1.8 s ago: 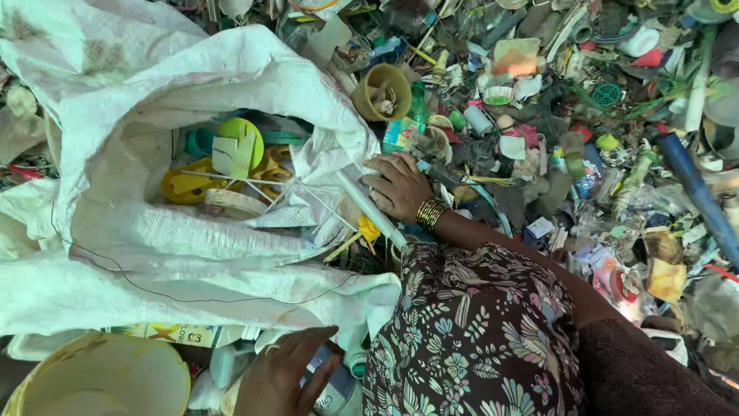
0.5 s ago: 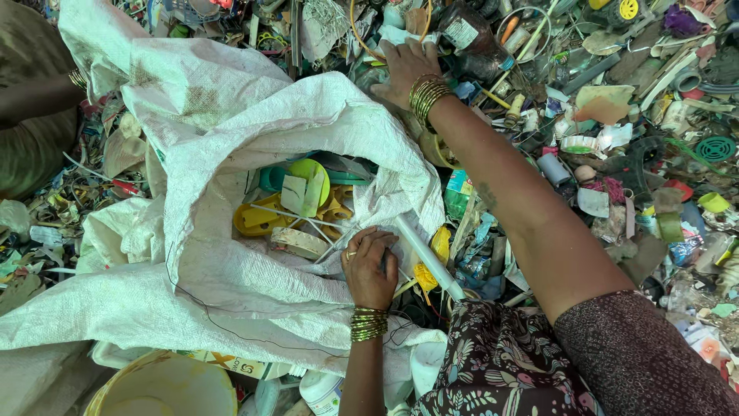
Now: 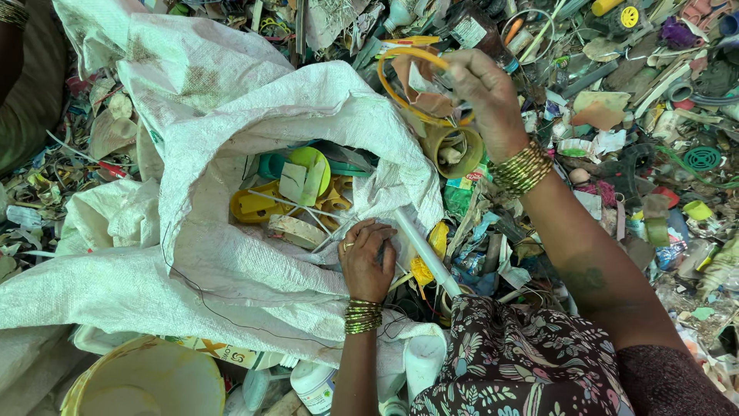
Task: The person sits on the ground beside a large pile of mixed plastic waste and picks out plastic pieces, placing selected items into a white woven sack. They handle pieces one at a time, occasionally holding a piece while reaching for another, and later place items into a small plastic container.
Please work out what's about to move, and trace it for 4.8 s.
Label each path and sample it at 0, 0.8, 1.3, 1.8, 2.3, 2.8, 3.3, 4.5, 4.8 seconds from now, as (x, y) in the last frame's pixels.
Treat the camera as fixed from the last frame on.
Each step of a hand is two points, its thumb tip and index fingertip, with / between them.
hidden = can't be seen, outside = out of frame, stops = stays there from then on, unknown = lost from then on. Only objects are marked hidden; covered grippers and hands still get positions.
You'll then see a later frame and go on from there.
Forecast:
orange plastic hoop: (427, 87) (388, 296) (382, 297) (403, 299) (412, 299) (414, 298) (418, 298) (422, 293) (420, 292)
small orange screw knob: hidden (352, 252) (343, 263) (379, 272) (386, 276) (380, 270) stops
curved brown plastic pot piece: (423, 83) (454, 137) stops
left hand: (389, 245)/(393, 234) (340, 268)/(350, 243) (343, 280)/(341, 257) (378, 290)/(374, 265) (385, 293)/(382, 267) (381, 287)/(375, 263) (377, 289)/(375, 266) (379, 282)/(380, 262) (379, 283)/(379, 261)
right hand: (454, 71)/(441, 69) (457, 338)/(442, 333) (404, 265)/(397, 250) (416, 264)/(413, 249) (426, 258)/(417, 253) (422, 268)/(418, 245) (422, 268)/(419, 242) (426, 267)/(429, 256) (426, 267)/(429, 257)

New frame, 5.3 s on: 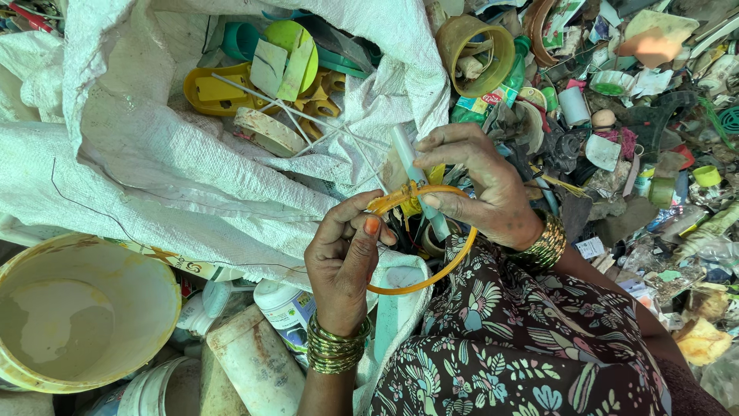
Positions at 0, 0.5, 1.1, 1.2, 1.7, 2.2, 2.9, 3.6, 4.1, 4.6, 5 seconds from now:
orange plastic hoop: (420, 240) (425, 240) (434, 243) (436, 242) (442, 247) (432, 242) (455, 198) (315, 105) (262, 97) stops
small orange screw knob: (379, 205) (381, 204) (398, 206) (400, 206) (409, 208) (389, 205) (352, 199) hidden hidden hidden hidden
curved brown plastic pot piece: (540, 27) (540, 27) (540, 27) (540, 27) (540, 27) (540, 27) (540, 27) (540, 27) (540, 27) (540, 27) outside
white printed plastic wrapper: (561, 20) (561, 20) (561, 20) (561, 20) (561, 20) (561, 20) (561, 20) (561, 20) (561, 20) (561, 20) (532, 24)
left hand: (371, 223)/(375, 196) (374, 223)/(377, 195) (391, 223)/(395, 197) (391, 223)/(395, 198) (402, 225)/(407, 201) (384, 218)/(388, 205) (346, 212)/(355, 212) (403, 218)/(407, 195) (358, 216)/(370, 199) (307, 222)/(320, 203) (321, 216)/(333, 199)
right hand: (429, 204)/(429, 179) (432, 207)/(441, 207) (453, 209)/(453, 190) (450, 211)/(460, 209) (457, 210)/(453, 185) (457, 204)/(457, 191) (511, 168)/(518, 154) (366, 89)/(387, 33) (405, 155)/(401, 128) (512, 85)/(517, 68) (552, 58)/(569, 26)

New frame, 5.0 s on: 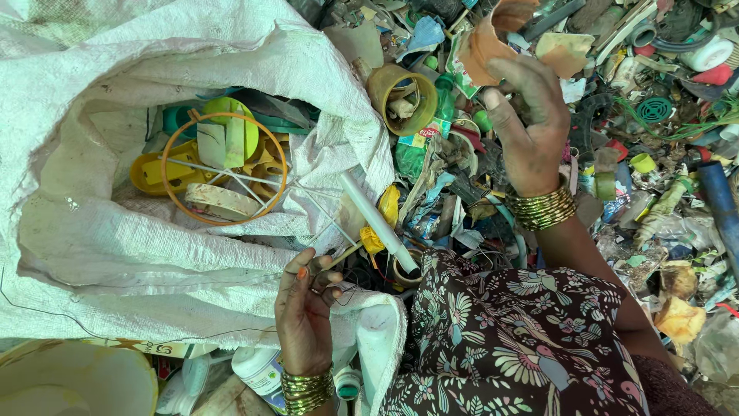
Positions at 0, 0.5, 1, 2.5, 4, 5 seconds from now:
curved brown plastic pot piece: (491, 44) (198, 166) stops
translucent yellow plastic cup: (402, 99) (403, 96) (446, 72) (252, 177) stops
blue bottle cap: hidden hidden hidden (491, 74) hidden (366, 271)
white printed plastic wrapper: (462, 67) (475, 52) stops
left hand: (300, 273)/(310, 252) (303, 272)/(313, 251) (304, 273)/(314, 252) (304, 272)/(315, 252) (353, 258)/(368, 242) (357, 241)/(375, 248)
right hand: (486, 95)/(495, 64) (392, 140)/(406, 115) (493, 81)/(492, 66) (481, 86)/(486, 65) (477, 138)/(476, 124) (363, 70)/(348, 6)

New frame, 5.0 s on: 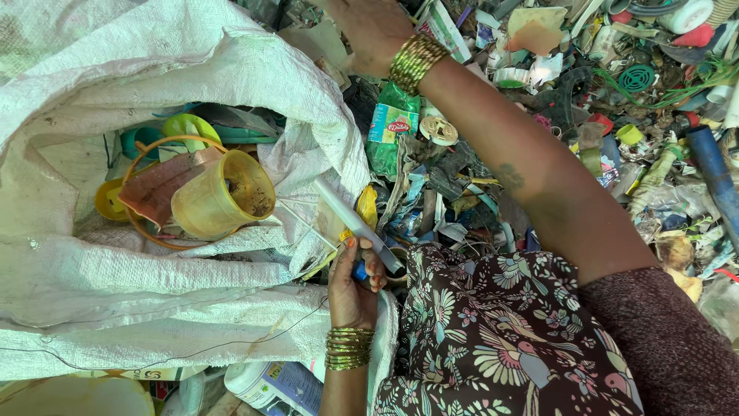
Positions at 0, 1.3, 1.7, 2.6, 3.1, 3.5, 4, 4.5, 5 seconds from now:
blue bottle cap: (360, 272) (356, 268) (351, 273) (354, 266) (348, 274) (347, 269) (339, 271) (342, 266) (353, 257)
flat cream plastic shard: (537, 23) (537, 23) (537, 23) (537, 23) (537, 23) (537, 23) (523, 47) (525, 74) (525, 74)
white printed plastic wrapper: (446, 31) (446, 31) (439, 20) outside hidden hidden hidden hidden hidden
left hand: (347, 243)/(366, 247) (337, 240)/(358, 241) (336, 243)/(354, 244) (340, 236)/(358, 237) (332, 244)/(351, 246) (333, 240)/(349, 242) (323, 241)/(341, 243) (326, 238)/(343, 239) (327, 240)/(345, 230)
right hand: (337, 64)/outside (502, 99)/(510, 64) (430, 51)/outside (513, 187)/(505, 158) (472, 115)/(470, 88) (572, 284)/(563, 266) (499, 50)/(528, 38) (548, 193)/(550, 168) (572, 177)/(563, 144)

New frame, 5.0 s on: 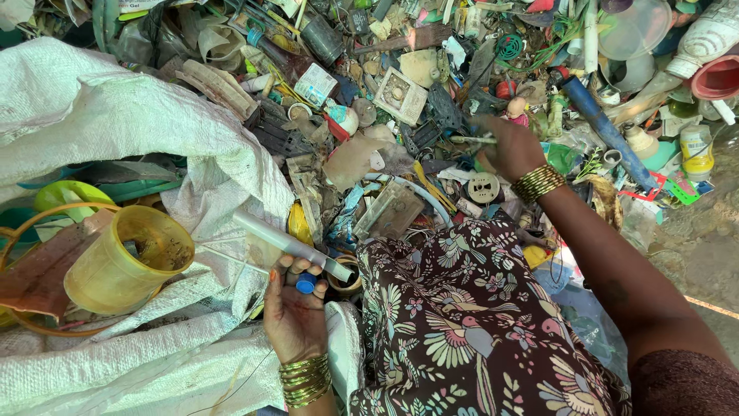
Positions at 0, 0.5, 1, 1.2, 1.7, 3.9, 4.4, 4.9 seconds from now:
blue bottle cap: (305, 283) (307, 284) (310, 280) (311, 280) (319, 279) hidden hidden outside
flat cream plastic shard: (419, 66) (414, 66) (428, 65) (407, 102) (373, 138) outside outside hidden
white square plastic frame: (401, 96) (401, 96) (401, 96) (401, 86) (392, 124) outside outside hidden
flat terracotta plastic shard: (413, 39) (413, 39) (413, 39) (413, 39) (440, 150) hidden hidden hidden
left hand: (272, 274)/(289, 259) (273, 275)/(291, 260) (277, 271)/(296, 255) (278, 271)/(296, 254) (305, 270)/(309, 246) outside outside outside
right hand: (486, 149)/(470, 120) (427, 68)/(407, 52) (425, 65)/(432, 39) (406, 96)/(415, 56) (392, 124)/(386, 112) unknown

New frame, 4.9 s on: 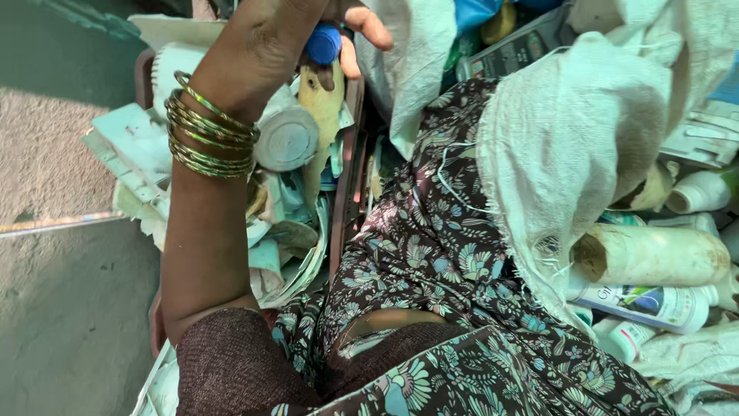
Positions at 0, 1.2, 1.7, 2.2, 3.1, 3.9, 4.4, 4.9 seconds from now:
left hand: outside/(356, 15) (695, 390)/(687, 361) (671, 353)/(668, 348) outside outside outside outside unknown

